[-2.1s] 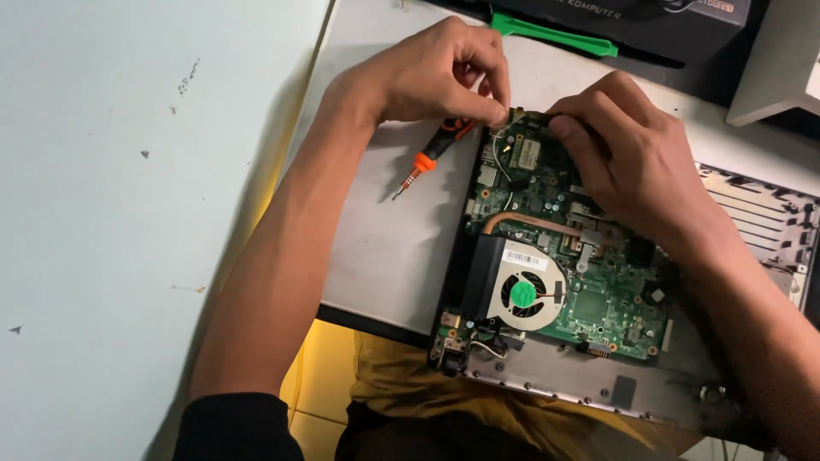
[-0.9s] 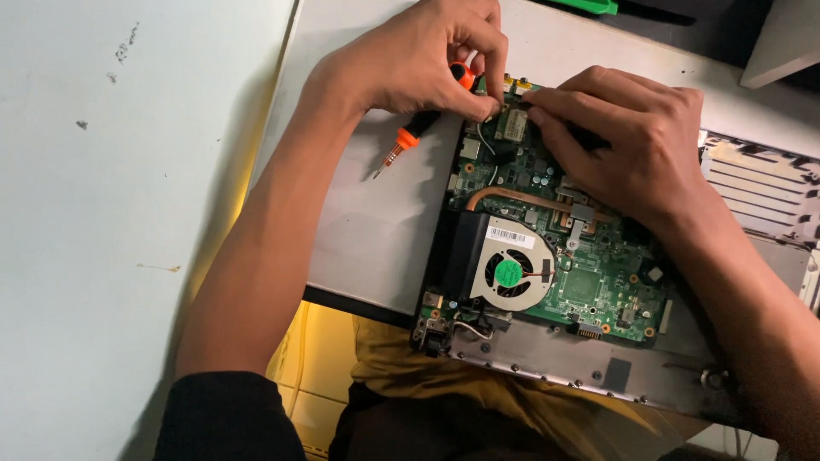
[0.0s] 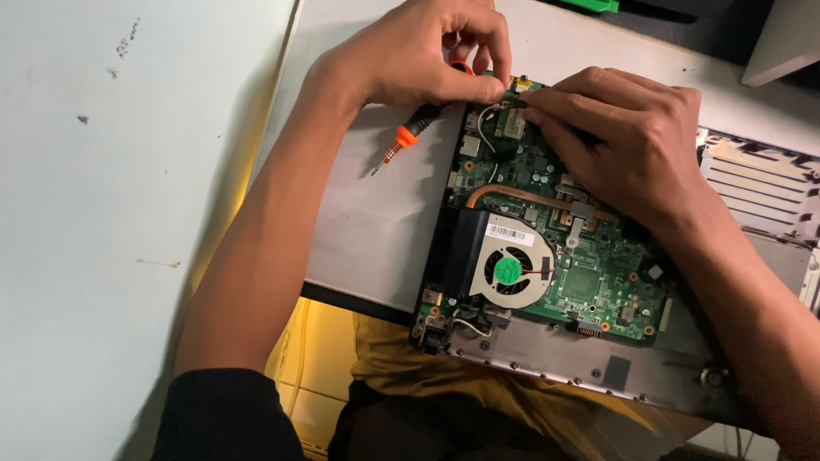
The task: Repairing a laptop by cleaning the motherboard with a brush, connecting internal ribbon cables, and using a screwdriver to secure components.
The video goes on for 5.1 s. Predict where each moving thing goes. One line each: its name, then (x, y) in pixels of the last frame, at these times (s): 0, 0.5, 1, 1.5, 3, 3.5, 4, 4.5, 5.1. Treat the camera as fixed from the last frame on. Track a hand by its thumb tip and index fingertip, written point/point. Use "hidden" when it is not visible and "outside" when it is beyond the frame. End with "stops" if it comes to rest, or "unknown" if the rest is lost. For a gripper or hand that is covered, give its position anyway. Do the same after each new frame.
left hand: (499, 95)/(496, 91) (497, 100)/(500, 92) (500, 102)/(501, 87) (499, 102)/(497, 87) (492, 106)/(487, 99) (489, 110)/(488, 107) (485, 110)/(487, 107) (482, 109)/(485, 108) (492, 107)/(491, 103)

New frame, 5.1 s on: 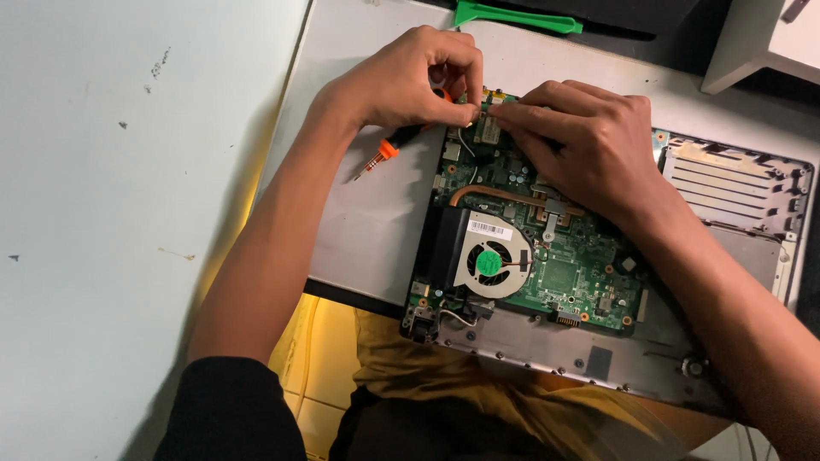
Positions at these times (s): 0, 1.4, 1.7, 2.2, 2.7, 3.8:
left hand: (471, 116)/(468, 113) (468, 132)/(465, 126) stops
right hand: (506, 113)/(490, 113) (513, 106)/(503, 91) (508, 111)/(499, 98) (498, 124)/(491, 123) (497, 128)/(483, 124) (502, 122)/(484, 128)

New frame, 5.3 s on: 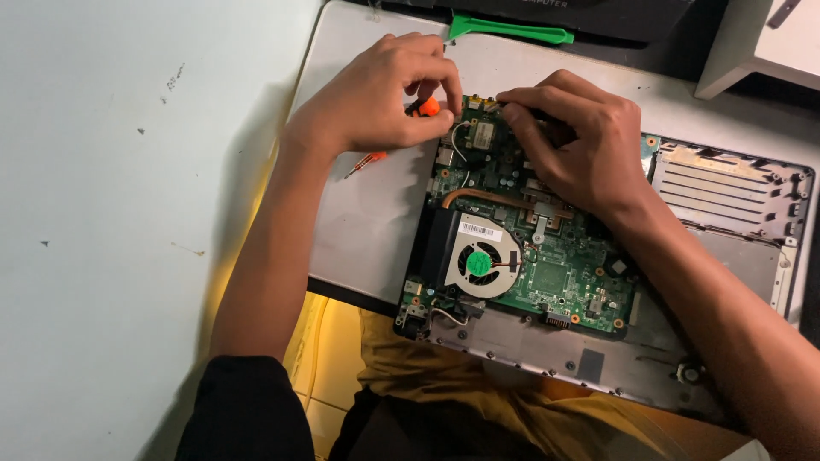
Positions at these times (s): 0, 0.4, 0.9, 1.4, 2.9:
thin white antenna cable: (454, 140) (453, 144) (453, 145) (452, 144) (487, 149)
left hand: (448, 123)/(448, 124) (457, 128)/(451, 127) (448, 130)/(455, 127) (451, 132)/(451, 129) (582, 305)/(576, 253)

